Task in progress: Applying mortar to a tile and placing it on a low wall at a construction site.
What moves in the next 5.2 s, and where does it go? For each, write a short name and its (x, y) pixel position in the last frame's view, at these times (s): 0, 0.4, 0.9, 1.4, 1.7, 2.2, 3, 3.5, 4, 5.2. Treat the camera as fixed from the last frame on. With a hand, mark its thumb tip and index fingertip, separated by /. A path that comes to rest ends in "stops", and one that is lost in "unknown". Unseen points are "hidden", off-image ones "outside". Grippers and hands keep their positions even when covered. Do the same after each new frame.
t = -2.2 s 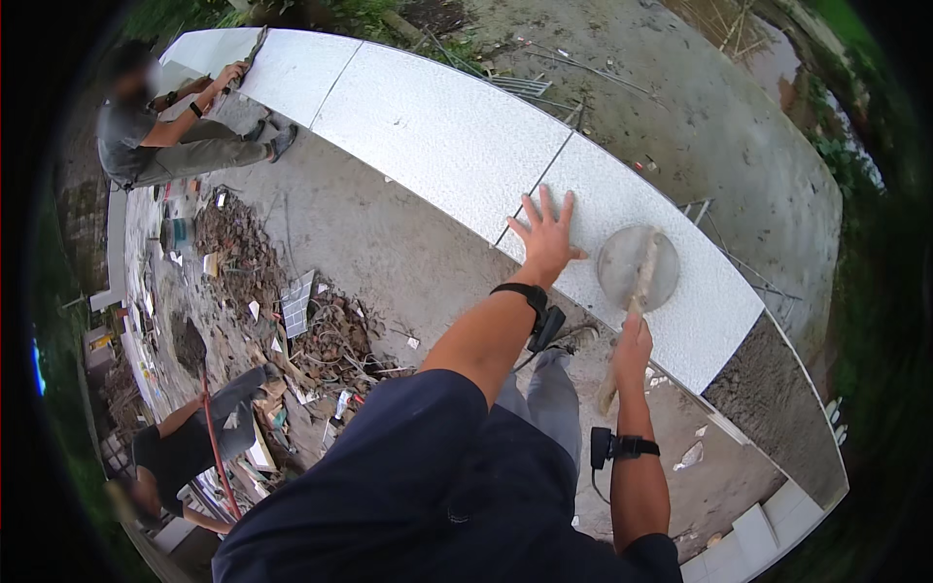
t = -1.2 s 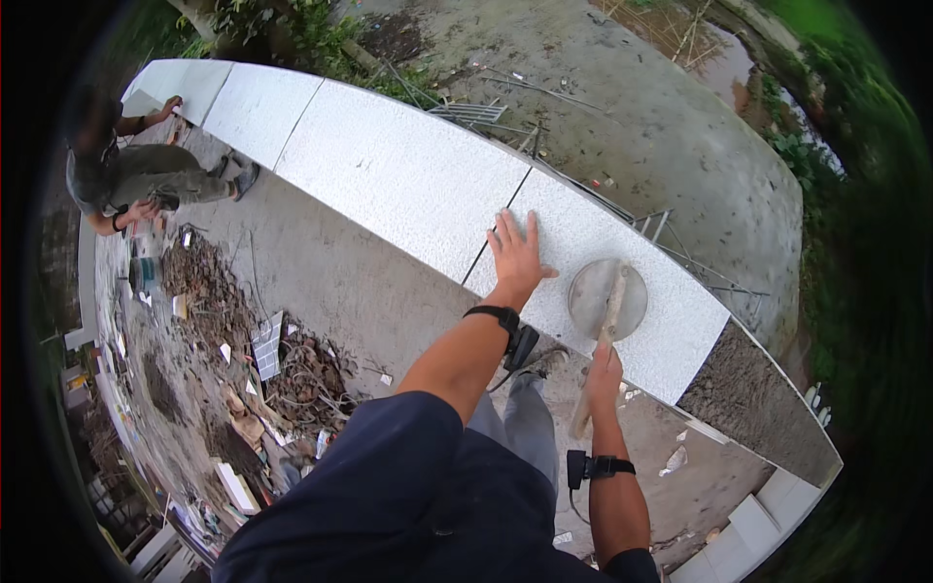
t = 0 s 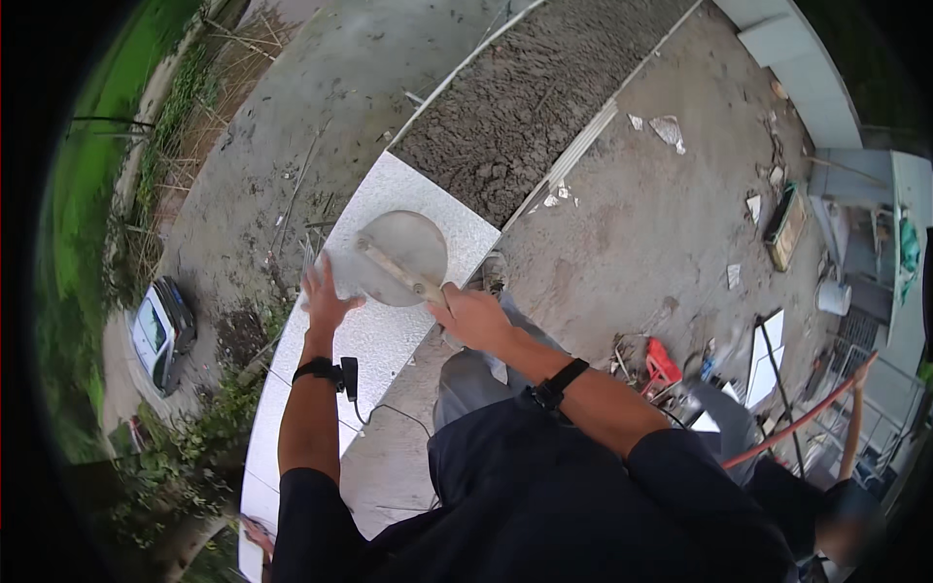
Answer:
round tamping disc with wooden handle: (402, 264) (395, 257) (399, 247) (386, 250) (390, 247) (392, 249) (414, 251) (388, 249) (414, 247) (415, 249)
left hand: (361, 301)/(325, 250) (359, 305)/(324, 253) (362, 306)/(326, 252) (364, 308)/(326, 256) (364, 310)/(327, 257) (363, 306)/(328, 254) (361, 307)/(327, 255) (395, 327)/(355, 278) (402, 325)/(360, 273) (404, 324)/(359, 274)
right hand: (433, 307)/(451, 295) (424, 301)/(444, 294) (426, 286)/(446, 283) (417, 287)/(437, 280) (416, 285)/(436, 280) (417, 290)/(437, 284) (433, 287)/(453, 283) (427, 303)/(446, 294) (443, 295)/(458, 288) (446, 304)/(463, 299)

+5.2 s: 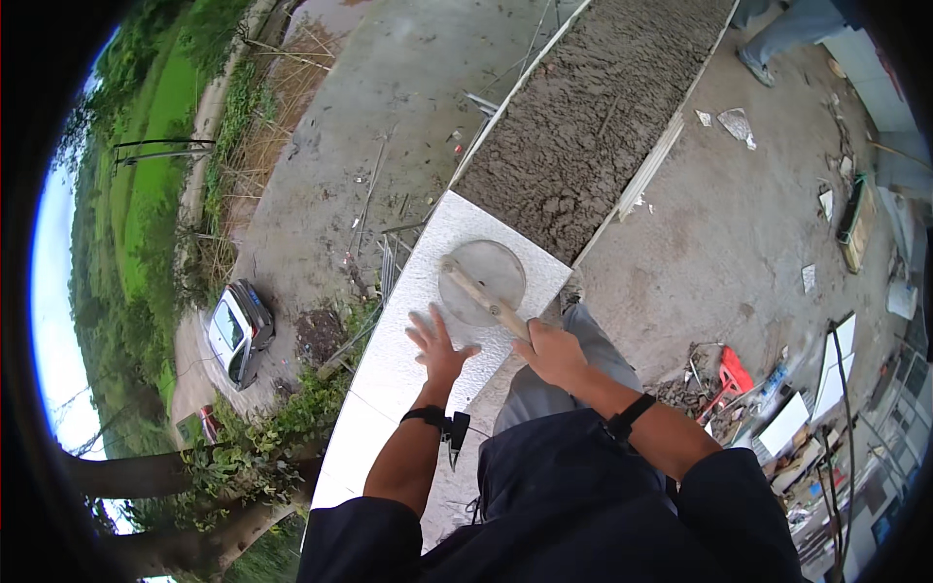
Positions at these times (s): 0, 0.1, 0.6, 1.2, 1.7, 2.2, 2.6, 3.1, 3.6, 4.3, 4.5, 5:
round tamping disc with wooden handle: (483, 289) (455, 288) (483, 282) (492, 290) (511, 283) (454, 309) (435, 347) (432, 383) (434, 386) (426, 381) (431, 382) (436, 384)
left hand: (478, 353)/(431, 307) (475, 356)/(429, 310) (478, 354)/(432, 308) (472, 353)/(428, 307) (451, 366)/(407, 340) (435, 421)/(397, 396) (437, 431)/(397, 404) (436, 430)/(395, 405) unknown
right hand: (516, 343)/(533, 334) (507, 344)/(524, 333) (519, 337)/(537, 329) (530, 347)/(548, 336) (543, 329)/(561, 319) (492, 341)/(512, 337) (476, 371)/(495, 361) (474, 408)/(492, 393) (471, 408)/(490, 393) (467, 404)/(485, 392) (468, 403)/(486, 390) (474, 408)/(493, 395)

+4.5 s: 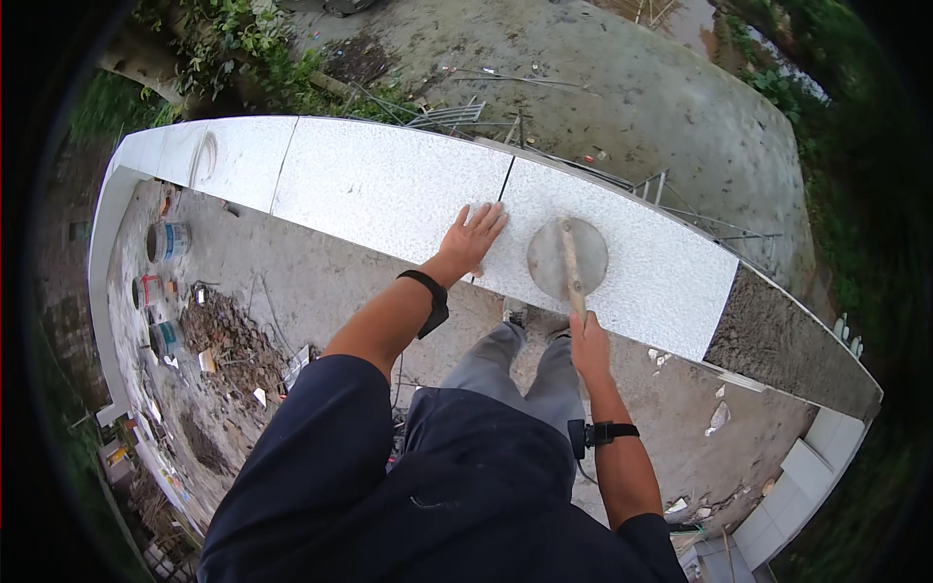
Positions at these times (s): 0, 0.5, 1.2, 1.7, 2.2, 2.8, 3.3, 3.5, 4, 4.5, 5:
round tamping disc with wooden handle: (569, 262) (569, 269) (657, 312) (664, 302) (679, 302) (679, 307) (679, 309) (680, 310) (690, 313) (692, 292) (687, 290)
left hand: (473, 274)/(504, 217) (473, 272)/(501, 214) (530, 246)/(492, 196) (598, 272)/(619, 214) (609, 258)/(648, 212) (607, 256)/(647, 210) unknown
right hand: (573, 315)/(580, 324) (572, 324)/(578, 333) (636, 356)/(631, 365) (644, 338)/(637, 346) (658, 344)/(654, 351) (661, 351)/(655, 358) unknown

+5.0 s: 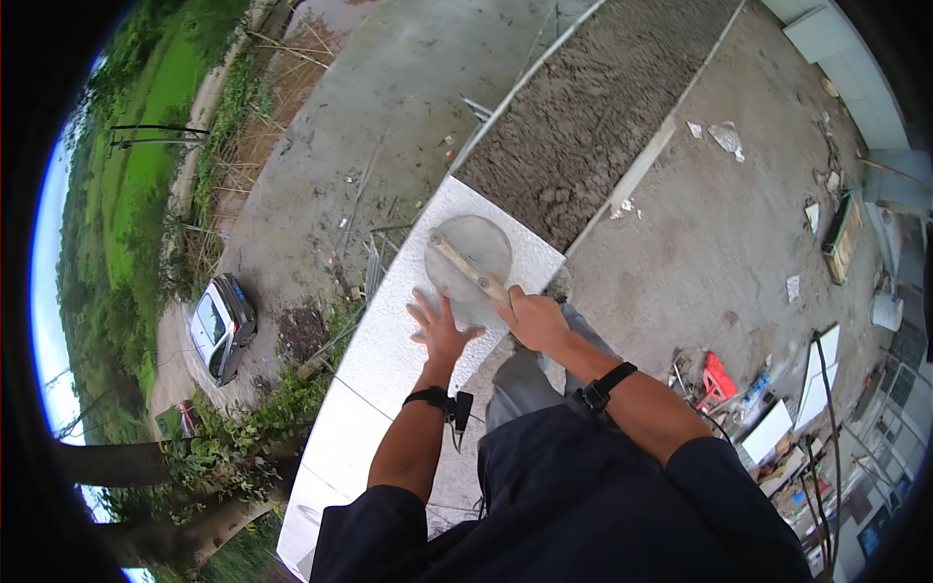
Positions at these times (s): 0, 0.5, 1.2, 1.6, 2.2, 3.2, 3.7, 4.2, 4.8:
round tamping disc with wooden handle: (468, 264) (476, 270) (414, 367) (415, 373) (424, 361) (426, 354) (459, 462) (430, 475) (447, 473)
left hand: (482, 337)/(442, 291) (456, 349)/(415, 312) (413, 416)/(372, 390) (415, 414)/(374, 387) (418, 417)/(376, 392) (415, 446)/(381, 424) (415, 447)/(382, 424) unknown
right hand: (500, 309)/(519, 304) (509, 321)/(530, 315) (449, 411)/(471, 402) (448, 414)/(468, 405) (457, 405)/(477, 397) (451, 396)/(473, 389) (494, 485)/(511, 476) (462, 489)/(473, 495) (483, 509)/(499, 503)

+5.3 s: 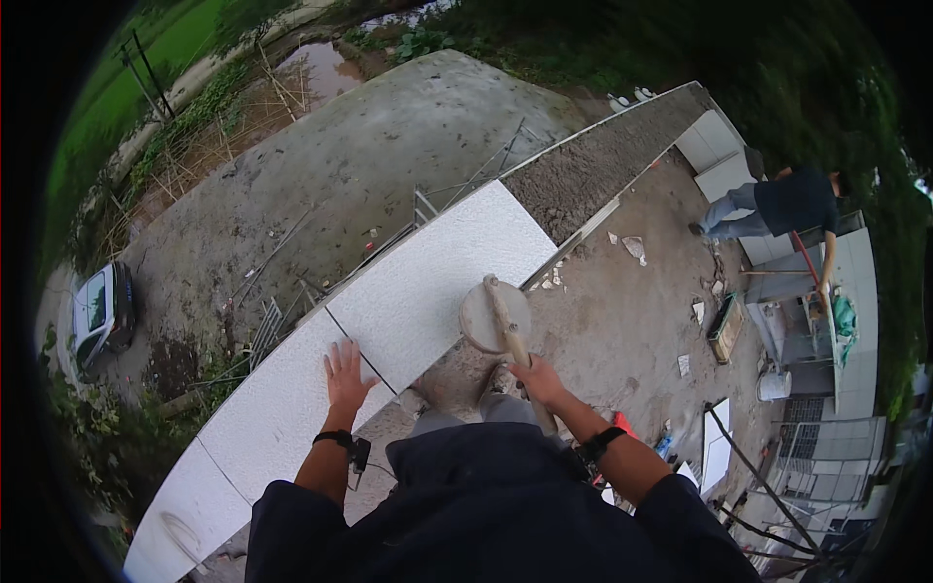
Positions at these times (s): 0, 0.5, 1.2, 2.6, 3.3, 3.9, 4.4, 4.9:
round tamping disc with wooden handle: (499, 321) (488, 256) (490, 249) hidden hidden hidden hidden hidden
left hand: (378, 384)/(355, 346) (398, 452)/(376, 425) (469, 504)/(470, 503) outside outside outside unknown
right hand: (509, 367)/(516, 372) (492, 298)/(502, 301) (550, 338)/(548, 340) (297, 544)/(299, 534) outside/(261, 580) outside unknown

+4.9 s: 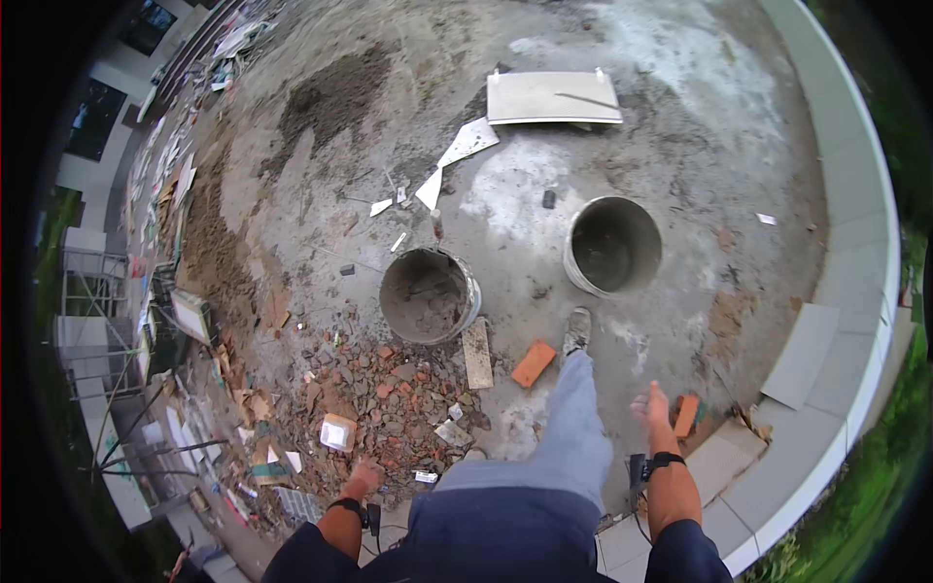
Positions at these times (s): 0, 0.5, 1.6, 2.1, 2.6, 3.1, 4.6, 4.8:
white bucket with red band and red handle: (612, 246) (612, 246) (613, 249) (606, 241) (586, 218) (569, 211) (700, 221) (702, 226)
white mortar bucket with teal label: (430, 294) (430, 294) (430, 294) (430, 294) (430, 294) (419, 300) (450, 428) (473, 485)
small trowel with red handle: (437, 230) (437, 230) (456, 333) (454, 335) (447, 321) hidden hidden hidden
left hand: (384, 477)/(382, 471) (468, 353)/(462, 353) (427, 360)/(436, 339) (454, 351)/(449, 359) (434, 261)/(423, 263) (481, 271)/(466, 269) (472, 450)/(461, 447) (494, 487)/(488, 489)
right hand: (652, 381)/(639, 390) (668, 288)/(645, 304) (690, 265)/(680, 286) (693, 243)/(685, 255) (672, 238)/(672, 246) (657, 243)/(658, 249) (753, 142)/(751, 153) (697, 107)/(698, 119)

